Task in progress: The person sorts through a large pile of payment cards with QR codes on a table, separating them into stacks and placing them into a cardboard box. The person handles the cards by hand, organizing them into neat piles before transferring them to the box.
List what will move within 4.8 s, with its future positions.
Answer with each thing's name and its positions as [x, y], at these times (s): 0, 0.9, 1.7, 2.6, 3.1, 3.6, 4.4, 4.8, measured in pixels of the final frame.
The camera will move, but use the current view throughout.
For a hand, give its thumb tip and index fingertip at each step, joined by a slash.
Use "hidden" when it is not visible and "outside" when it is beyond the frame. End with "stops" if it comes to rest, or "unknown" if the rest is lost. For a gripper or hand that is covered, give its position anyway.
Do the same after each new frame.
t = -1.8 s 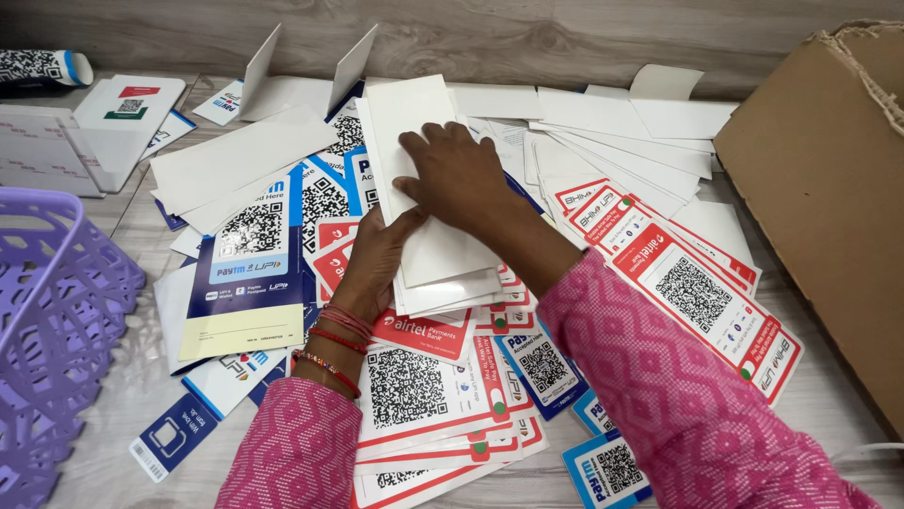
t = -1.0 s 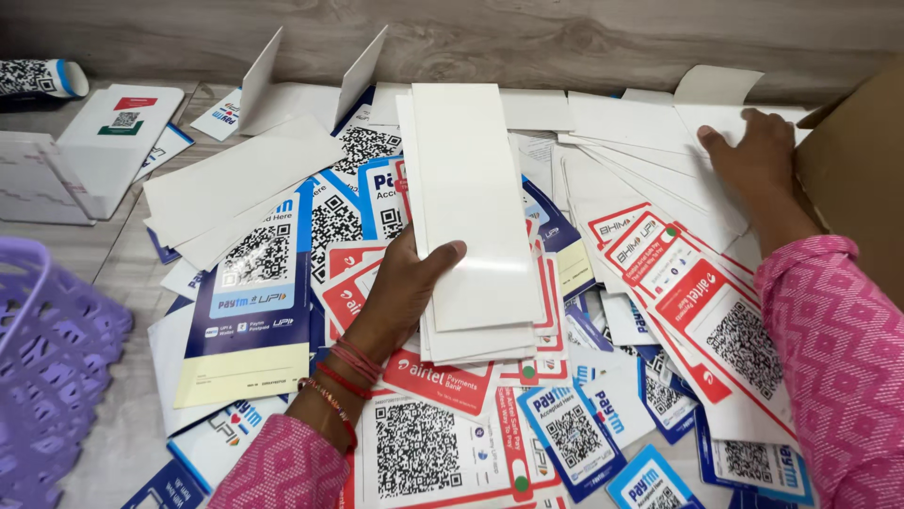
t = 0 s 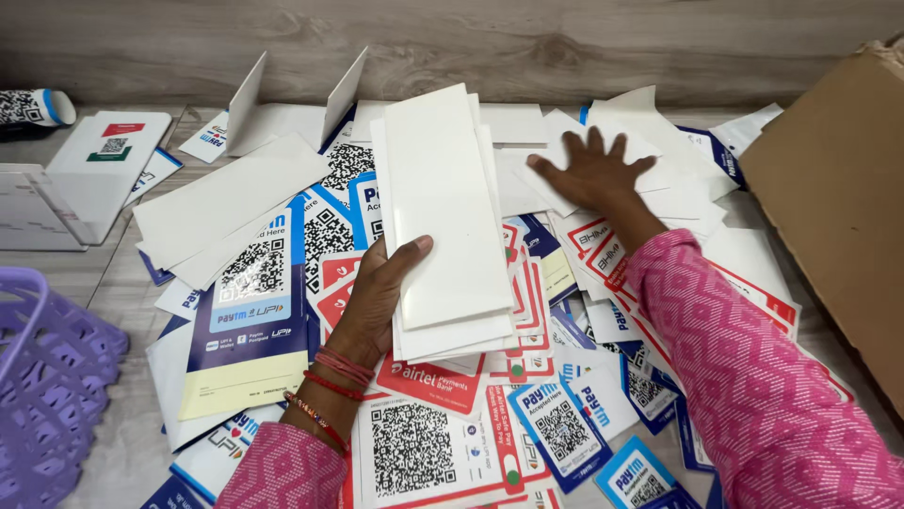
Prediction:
stack of white cards: [445, 223] [455, 244] [452, 244] [450, 236] [535, 160] [540, 160] [492, 179] [466, 192]
wide white card: [600, 158] [579, 217] [537, 283] [440, 237] [522, 176] hidden hidden hidden
left hand: [427, 240]/[432, 224] [445, 263]/[438, 236] [443, 266]/[433, 239] [445, 258]/[440, 237] [531, 269]/[499, 224] [521, 276]/[467, 241] [493, 252]/[460, 239] [471, 240]/[452, 224]
right hand: [528, 161]/[567, 135] [597, 230]/[631, 177] [514, 312]/[517, 240] [482, 297]/[501, 232] [541, 245]/[558, 167] [527, 266]/[516, 235] [503, 259]/[504, 238] [508, 264]/[530, 203]

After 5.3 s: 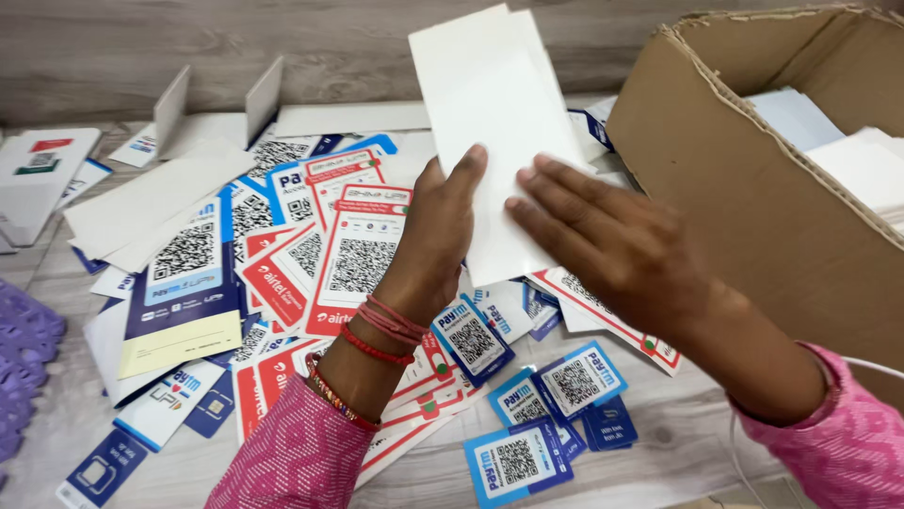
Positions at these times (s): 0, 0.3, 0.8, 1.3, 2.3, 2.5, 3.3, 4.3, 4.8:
stack of white cards: [501, 141] outside outside hidden hidden hidden hidden hidden hidden
stack of long white cards: hidden hidden hidden hidden [459, 145] [459, 145] [410, 175] [417, 132] [343, 171]
long white card: hidden hidden hidden hidden hidden hidden hidden [409, 180] [438, 174]
left hand: [479, 147]/[500, 142] [779, 27]/[802, 69] outside outside [507, 219]/[497, 194] [444, 216]/[433, 195] [393, 203]/[367, 178] [392, 188]/[375, 173] [362, 193]/[328, 175]
right hand: [541, 226]/[511, 192] [848, 121]/[828, 67] outside outside/[899, 238] [543, 173]/[552, 115] [475, 208]/[476, 154] [453, 229]/[467, 172] [444, 198]/[482, 165] [455, 213]/[466, 176]

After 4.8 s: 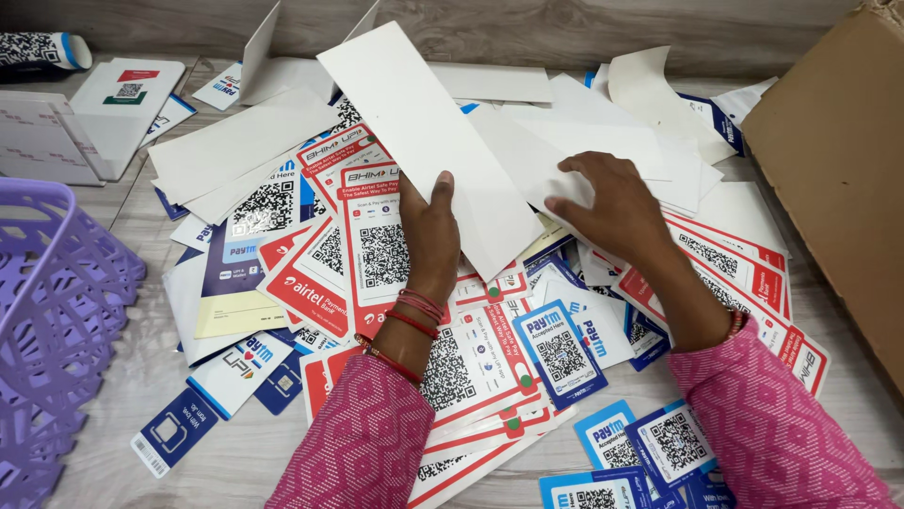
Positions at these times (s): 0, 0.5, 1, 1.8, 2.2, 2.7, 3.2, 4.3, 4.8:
stack of long white cards: [429, 150] [448, 164] [444, 179] [445, 176] [446, 178] [452, 176] [469, 196] [473, 194] [480, 194]
long white card: [530, 163] [538, 141] [449, 169] hidden hidden hidden hidden hidden hidden
long white card: hidden hidden [564, 148] [555, 161] [560, 176] [574, 168] [483, 202] hidden hidden
long white card: hidden hidden hidden hidden hidden [638, 157] [638, 157] [626, 132] [496, 194]
left hand: [446, 176]/[410, 152] [436, 170]/[426, 154] [457, 172]/[444, 158] [458, 183]/[448, 171] [457, 183]/[447, 173] [455, 180]/[448, 172] [472, 181]/[463, 176] stops
right hand: [545, 211]/[562, 168] [573, 193]/[591, 154] [505, 218]/[508, 195] [572, 212]/[604, 165] [576, 237]/[600, 171] [611, 173]/[608, 170] [538, 210]/[539, 193] [674, 137]/[674, 128] [552, 207]/[541, 190]

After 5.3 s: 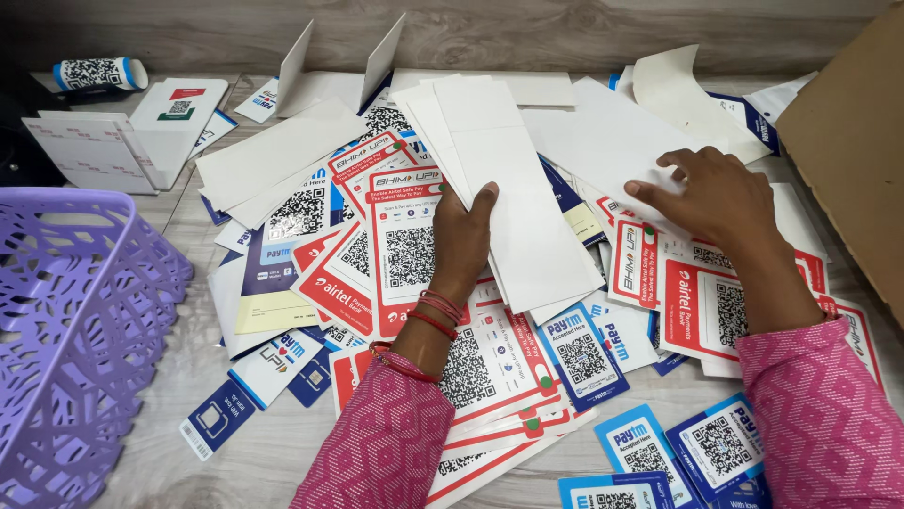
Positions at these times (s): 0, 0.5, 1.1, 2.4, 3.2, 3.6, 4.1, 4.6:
long white card: [621, 163] [620, 163] [630, 140] [569, 122] [521, 189] hidden hidden hidden
long white card: hidden hidden hidden [666, 132] [638, 135] [646, 152] [664, 118] [543, 109]
left hand: [493, 186]/[483, 180] [491, 185]/[484, 178] [492, 184]/[484, 177] [483, 175]/[481, 174] [497, 188]/[486, 180] [496, 189]/[486, 182] [495, 188]/[486, 181] [472, 171]/[473, 171]
right hand: [629, 199]/[666, 169] [603, 212]/[640, 167] [677, 146]/[681, 145] [627, 153]/[613, 142] [641, 193]/[673, 173] [642, 201]/[691, 158] [715, 140]/[716, 147] [629, 139]/[621, 141]

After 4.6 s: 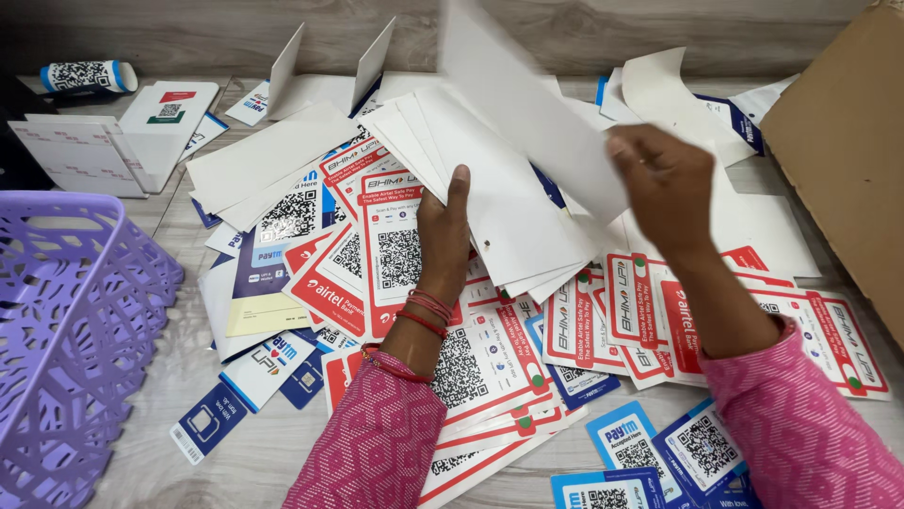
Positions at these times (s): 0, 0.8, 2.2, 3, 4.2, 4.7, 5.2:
stack of long white cards: [483, 191] [499, 162] [453, 128] [450, 143] [506, 122] [483, 110] [552, 114]
long white card: [534, 113] [523, 152] hidden hidden hidden hidden hidden
long narrow white card: [417, 82] [417, 82] [417, 82] [500, 67] [499, 110] hidden hidden
left hand: [464, 174]/[466, 173] [485, 185]/[476, 167] [466, 170]/[455, 165] [462, 170]/[449, 162] [525, 210]/[494, 179] [502, 210]/[437, 168] [504, 196]/[493, 182]
right hand: [617, 142]/[610, 144] [554, 190]/[551, 182] [543, 159]/[552, 129] [580, 92]/[566, 74] [528, 224]/[557, 175] [527, 236]/[566, 179] [533, 233]/[569, 180]

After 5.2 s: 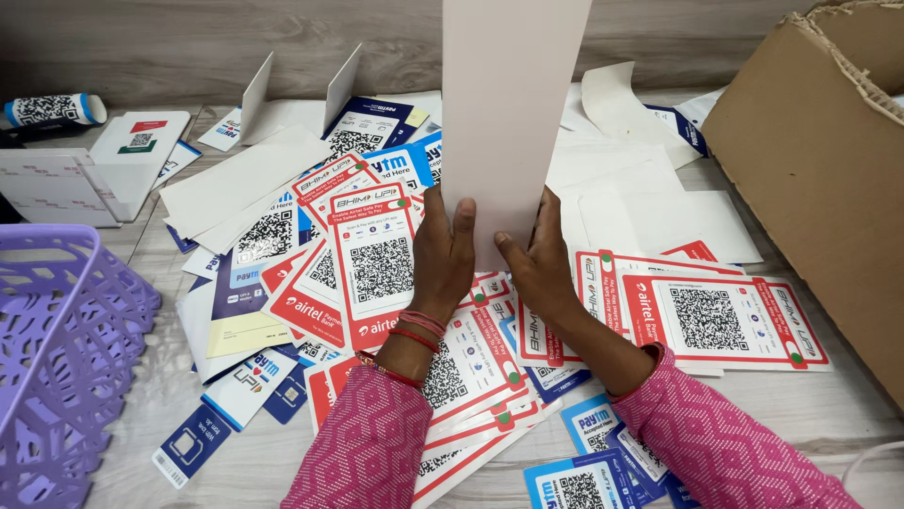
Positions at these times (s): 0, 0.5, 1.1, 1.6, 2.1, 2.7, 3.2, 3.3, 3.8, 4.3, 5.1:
stack of long white cards: [504, 120] [467, 149] [477, 174] hidden outside outside outside outside hidden hidden hidden
bunch of red Airtel QR cards: [706, 320] [706, 320] [706, 320] [706, 320] [706, 320] [706, 320] [733, 300] [675, 269] [534, 255] stops
white acrylic stand with pink print: [54, 187] [54, 187] [54, 187] [54, 187] [54, 187] [54, 187] [54, 187] [54, 187] [54, 187] [54, 187] [88, 138]
left hand: [467, 200]/[457, 187] [449, 194]/[450, 200] [449, 184]/[466, 181] [826, 151]/[817, 184] outside outside [771, 347]/[767, 276] [689, 307]/[670, 241] [459, 191]/[458, 182] [288, 174]/[270, 169] [290, 161]/[279, 157]
right hand: [498, 234]/[527, 182] [487, 240]/[515, 171] [516, 246]/[482, 216] outside unknown

